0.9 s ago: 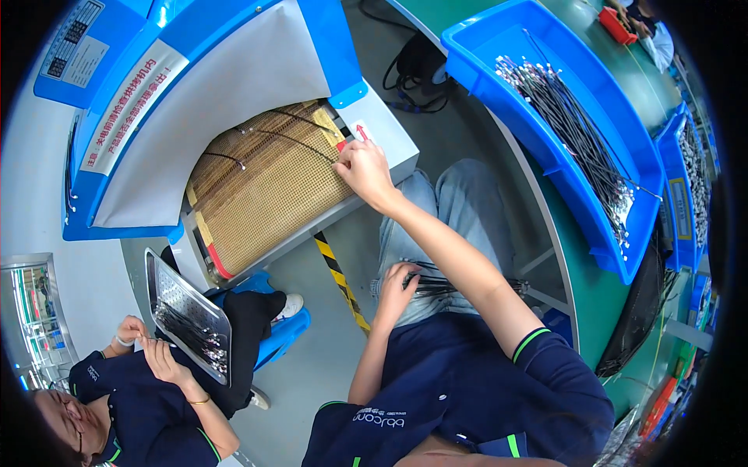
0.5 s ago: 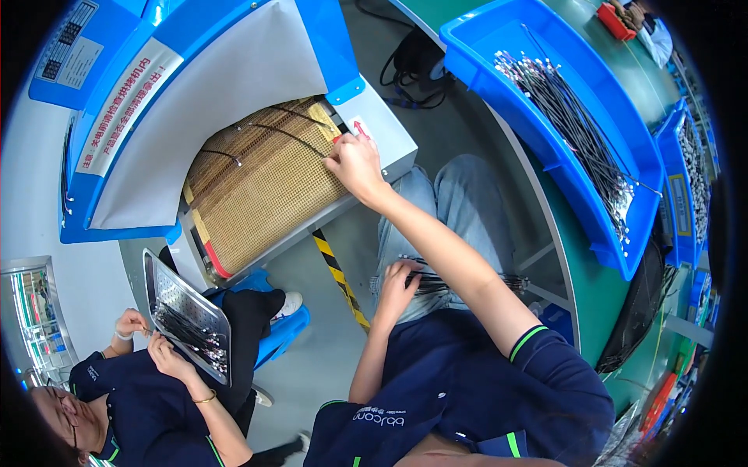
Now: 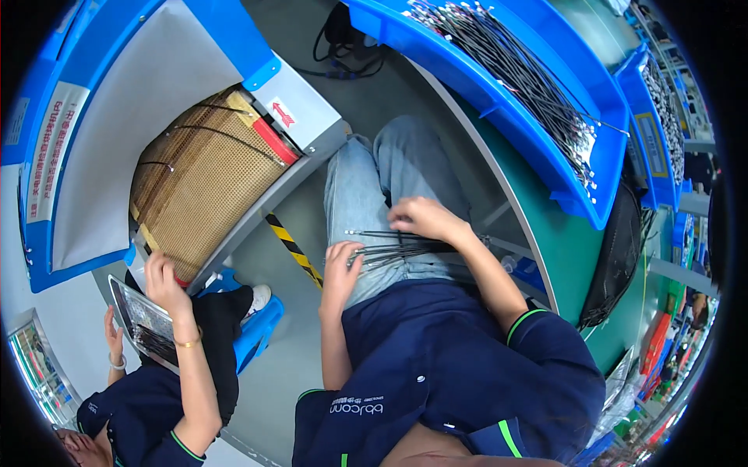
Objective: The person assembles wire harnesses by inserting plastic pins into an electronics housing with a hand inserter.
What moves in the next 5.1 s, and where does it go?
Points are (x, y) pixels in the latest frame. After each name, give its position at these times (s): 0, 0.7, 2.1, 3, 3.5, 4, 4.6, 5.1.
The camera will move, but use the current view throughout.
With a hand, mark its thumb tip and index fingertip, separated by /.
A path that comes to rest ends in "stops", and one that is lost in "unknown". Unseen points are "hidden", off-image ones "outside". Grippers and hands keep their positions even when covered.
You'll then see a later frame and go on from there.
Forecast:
black cable with white connectors: hidden hidden (470, 219) (466, 233) (463, 235) (467, 234) (474, 230) (465, 222)
left hand: (361, 257)/(361, 246) (388, 246)/(388, 240) (417, 244)/(414, 240) (420, 252)/(418, 245) (418, 249)/(415, 244) (421, 251)/(423, 242) (419, 252)/(421, 246) (409, 246)/(410, 241)
right hand: (394, 222)/(392, 216) (452, 235)/(448, 228) (436, 242)/(433, 236) (436, 253)/(431, 248) (436, 250)/(432, 242) (439, 249)/(433, 241) (445, 247)/(443, 240) (442, 236)/(438, 230)

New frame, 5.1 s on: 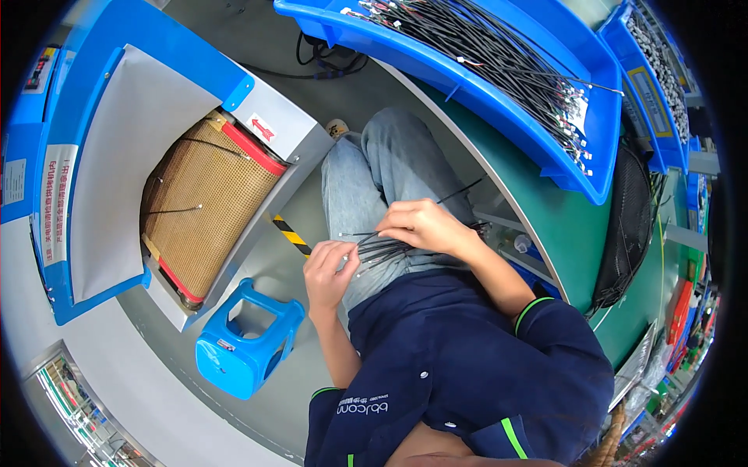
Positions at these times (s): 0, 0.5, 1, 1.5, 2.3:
black cable with white connectors: (411, 217) (389, 216) (368, 223) (349, 217) (348, 222)
left hand: (355, 249)/(353, 245) (334, 248)/(330, 246) (344, 234)/(337, 219) (302, 240)/(304, 233) (300, 242)/(301, 234)
right hand: (385, 236)/(380, 230) (402, 215)/(399, 209) (372, 227)/(371, 219) (399, 204)/(399, 196) (407, 205)/(405, 200)

